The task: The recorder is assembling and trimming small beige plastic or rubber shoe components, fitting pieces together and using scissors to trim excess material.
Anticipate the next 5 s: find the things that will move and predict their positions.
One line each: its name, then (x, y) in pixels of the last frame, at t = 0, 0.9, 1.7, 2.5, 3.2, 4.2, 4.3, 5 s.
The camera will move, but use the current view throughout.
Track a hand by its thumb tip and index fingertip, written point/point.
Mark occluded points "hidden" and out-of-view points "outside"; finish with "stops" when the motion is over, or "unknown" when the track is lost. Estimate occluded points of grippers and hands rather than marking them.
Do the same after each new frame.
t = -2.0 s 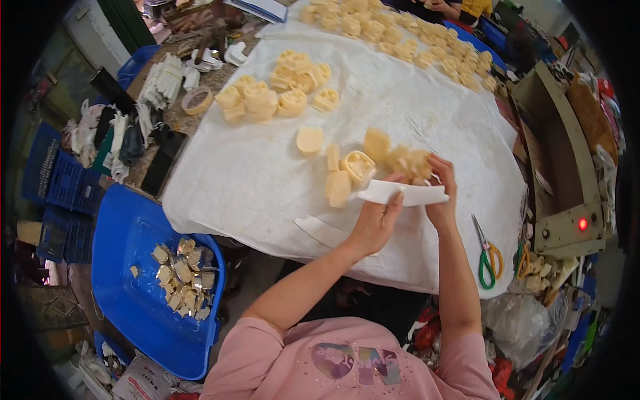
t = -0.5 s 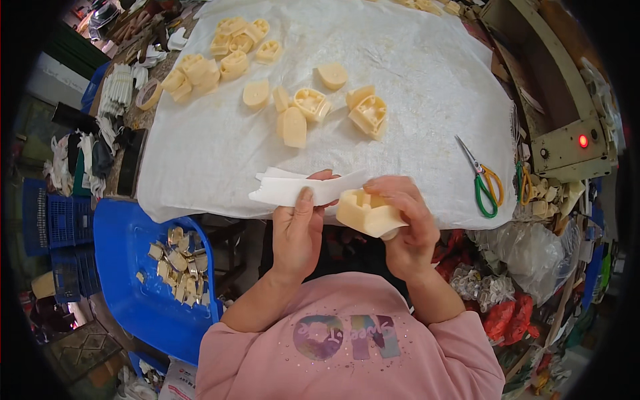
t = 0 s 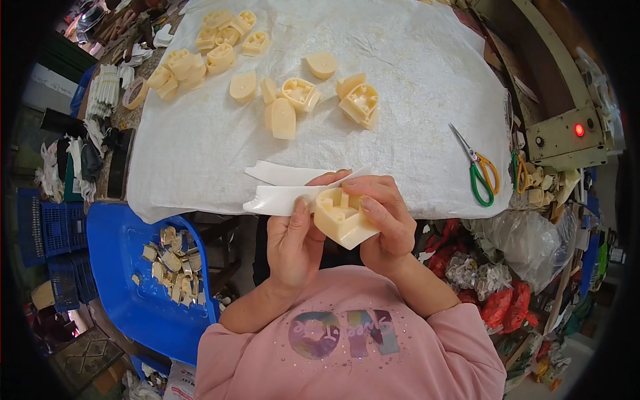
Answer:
beige plastic shoe heel: (344, 217) (340, 203) (345, 204) (342, 214) (352, 216) (358, 225) (351, 216) (352, 224)
white-backed gold wrapping strip: (300, 199) (313, 191) (336, 195) (332, 201) (342, 201) (349, 218) (345, 206) (368, 201)
right hand: (355, 212)/(359, 203) (357, 216)/(349, 199) (356, 224)/(348, 213) (351, 231)/(346, 219) (364, 224)/(355, 209) (369, 232)/(360, 221) (363, 227)/(357, 217) (394, 201)/(379, 192)

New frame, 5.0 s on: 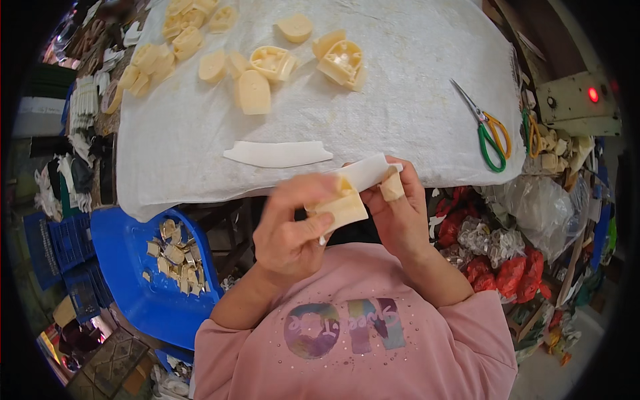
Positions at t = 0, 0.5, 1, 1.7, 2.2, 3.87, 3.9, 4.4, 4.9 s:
beige plastic shoe heel: (338, 205) (345, 197) (345, 187) (347, 188) (347, 186) (352, 195) (351, 195) (341, 202) (340, 200)
white-backed gold wrapping strip: (358, 175) (343, 181) (341, 172) (354, 176) (351, 165) (353, 169) (352, 169) (342, 178) (340, 175)
left hand: (335, 217)/(334, 217) (339, 215)/(336, 220) (333, 203)/(333, 203) (345, 201)/(336, 199) (344, 185)/(331, 180) (337, 187)/(350, 146) (339, 187)/(357, 151) (327, 178)/(345, 152) (293, 166)/(327, 141)
right hand: (390, 172)/(372, 162) (383, 195)/(363, 186) (382, 186)/(357, 177) (353, 174)/(340, 141) (364, 177)/(356, 165) (352, 215)/(363, 150) (349, 217)/(358, 155) (338, 223)/(340, 167) (353, 206)/(348, 162)

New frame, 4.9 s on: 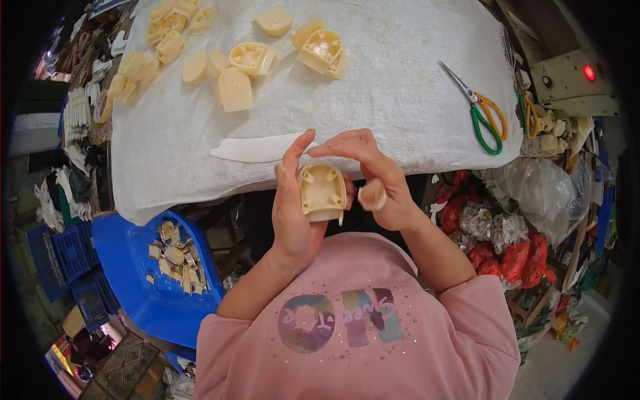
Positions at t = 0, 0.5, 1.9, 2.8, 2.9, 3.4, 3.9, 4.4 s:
beige plastic shoe heel: (323, 191) (335, 201) (318, 167) (330, 165) (322, 171) (336, 185) (336, 174) (328, 167)
white-backed gold wrapping strip: (321, 166) hidden (298, 151) (342, 166) (322, 146) (330, 161) (331, 148) (334, 142)
left hand: (270, 161)/(308, 132) (313, 171)/(312, 128) (314, 184)/(306, 126) (346, 188)/(312, 136) (331, 191)/(309, 143) (343, 197)/(328, 157) (346, 182)/(318, 158) (338, 171)/(306, 147)
right hand: (334, 196)/(327, 151) (325, 179)/(315, 177) (325, 184)/(315, 134) (346, 168)/(338, 139) (354, 151)/(341, 140) (344, 152)/(339, 159) (353, 147)/(336, 140) (331, 172)/(336, 124)

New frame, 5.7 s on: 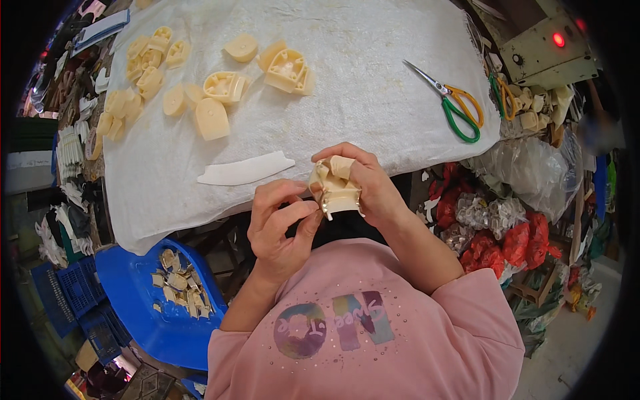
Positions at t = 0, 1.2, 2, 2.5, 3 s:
beige plastic shoe heel: (337, 188) (327, 188) (299, 201) stops
white-backed gold wrapping strip: (322, 180) (313, 174) (281, 204) (291, 207) (321, 208)
left hand: (322, 209)/(310, 203) (325, 207)/(320, 205) (299, 210)/(271, 201) (303, 208)/(291, 202) (293, 203)/(282, 200)
right hand: (334, 165)/(315, 161) (318, 165)/(309, 176) (328, 216)/(322, 197) (318, 217)/(312, 209) (429, 144)/(433, 124)

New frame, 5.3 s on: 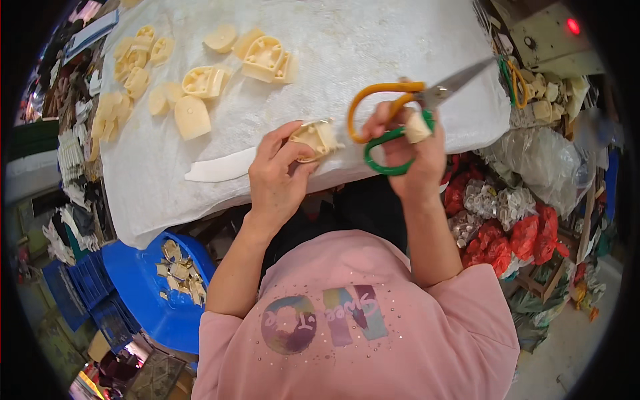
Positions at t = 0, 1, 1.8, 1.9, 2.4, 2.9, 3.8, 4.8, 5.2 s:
beige plastic shoe heel: (313, 141) (178, 280) hidden hidden hidden hidden hidden hidden hidden
white-backed gold wrapping strip: (313, 124) (181, 287) hidden hidden hidden hidden hidden hidden hidden
white-backed gold wrapping strip: hidden (234, 164) (229, 167) (222, 170) (216, 186) (217, 186) (301, 54) (273, 55) (293, 46)
green and orange handled scissors: (415, 108) (434, 78) stops
beige plastic shoe heel: (264, 58) (264, 58) (264, 58) (264, 58) (264, 58) (264, 58) (264, 58) (323, 28) (341, 22)
left hand: (306, 166)/(305, 154) (186, 281)/(176, 280) (208, 208)/(204, 202) (209, 210)/(205, 204) (214, 210)/(211, 205) (217, 213)/(212, 207) (238, 190)/(231, 183) (236, 69)/(263, 45) (284, 61)/(292, 51)
right hand: (408, 114)/(400, 83) (314, 125)/(307, 105) (250, 167)/(247, 163) (248, 171)/(246, 166) (242, 201)/(242, 194) (243, 192)/(244, 186) (307, 68)/(304, 61) (298, 54)/(285, 35) (344, 21)/(338, 13)

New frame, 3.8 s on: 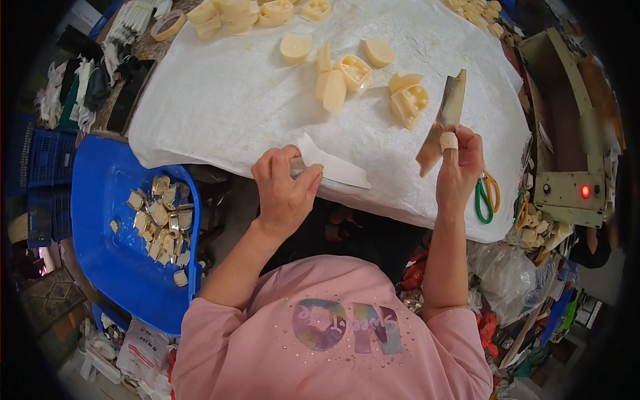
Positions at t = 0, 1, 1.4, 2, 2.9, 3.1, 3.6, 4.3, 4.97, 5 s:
white-backed gold wrapping strip: (444, 122) (415, 101) (432, 107) (342, 105) (330, 153) (315, 151) (345, 177) (350, 185) (357, 185) (355, 186)
beige plastic shoe heel: (409, 103) (442, 106) (451, 108) (442, 167) (412, 68) (419, 78) (393, 212) (396, 214) (385, 203) (383, 202)
beige plastic shoe heel: hidden hidden hidden (417, 152) (406, 131) stops
left hand: (314, 177)/(322, 168) (415, 98)/(430, 96) (428, 115)/(427, 109) (353, 103)/(368, 95) (324, 146)/(347, 140) (312, 147)/(335, 137) (359, 179)/(384, 163) (367, 188)/(392, 169) (347, 180)/(360, 171) (348, 181)/(361, 174)
right hand: (446, 135)/(448, 130) (423, 112)/(426, 93) (457, 111)/(455, 101) (446, 177)/(456, 158) (416, 72)/(423, 56) (424, 82)/(430, 66) (391, 210)/(414, 204) (397, 211)/(416, 205) (388, 217)/(391, 204) (387, 218)/(386, 205)

